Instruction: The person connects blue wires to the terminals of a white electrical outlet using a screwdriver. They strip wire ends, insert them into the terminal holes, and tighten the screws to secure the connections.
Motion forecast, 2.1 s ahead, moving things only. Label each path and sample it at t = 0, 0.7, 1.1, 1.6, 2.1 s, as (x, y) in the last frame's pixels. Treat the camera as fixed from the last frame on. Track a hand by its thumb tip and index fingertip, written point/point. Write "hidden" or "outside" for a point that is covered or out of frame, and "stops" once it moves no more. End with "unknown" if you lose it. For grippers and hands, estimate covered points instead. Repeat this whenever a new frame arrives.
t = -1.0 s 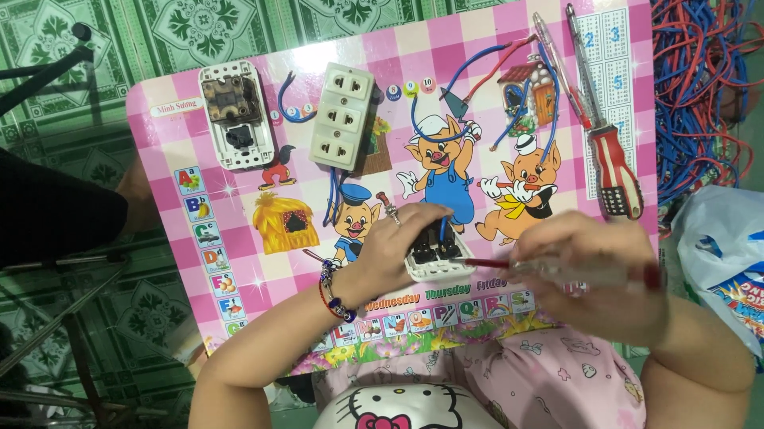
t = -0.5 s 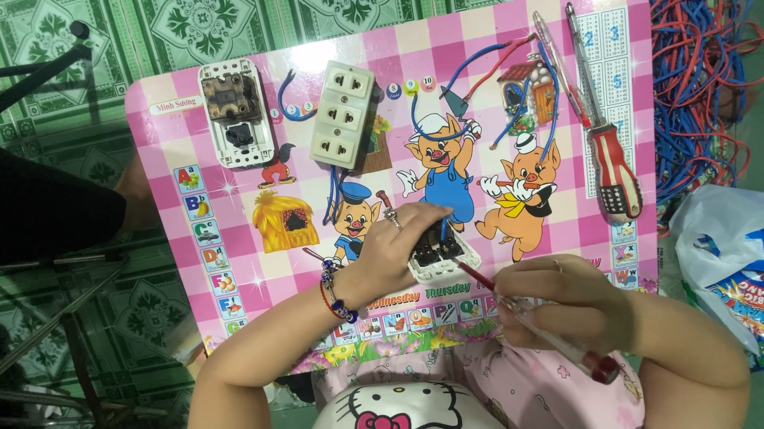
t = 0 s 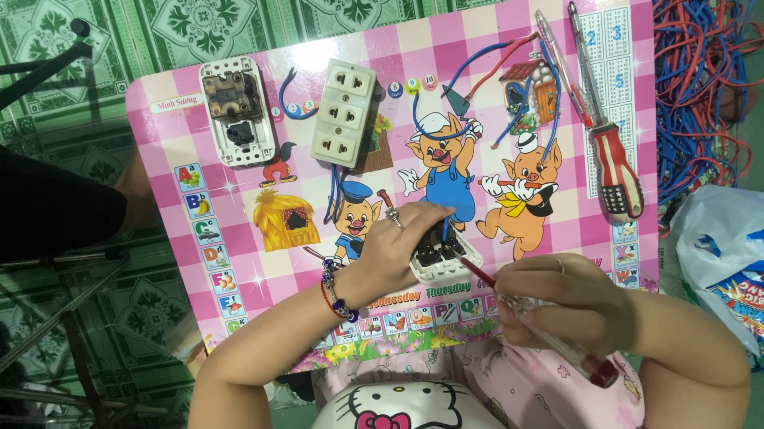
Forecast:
clear screwdriver with red shaft and cap: (535, 319) (532, 318) (511, 313) (506, 308) (501, 315)
right hand: (500, 317)/(535, 318) (498, 325)/(532, 317) (522, 350)/(500, 285) (522, 350)/(519, 319) (537, 365)/(484, 292)

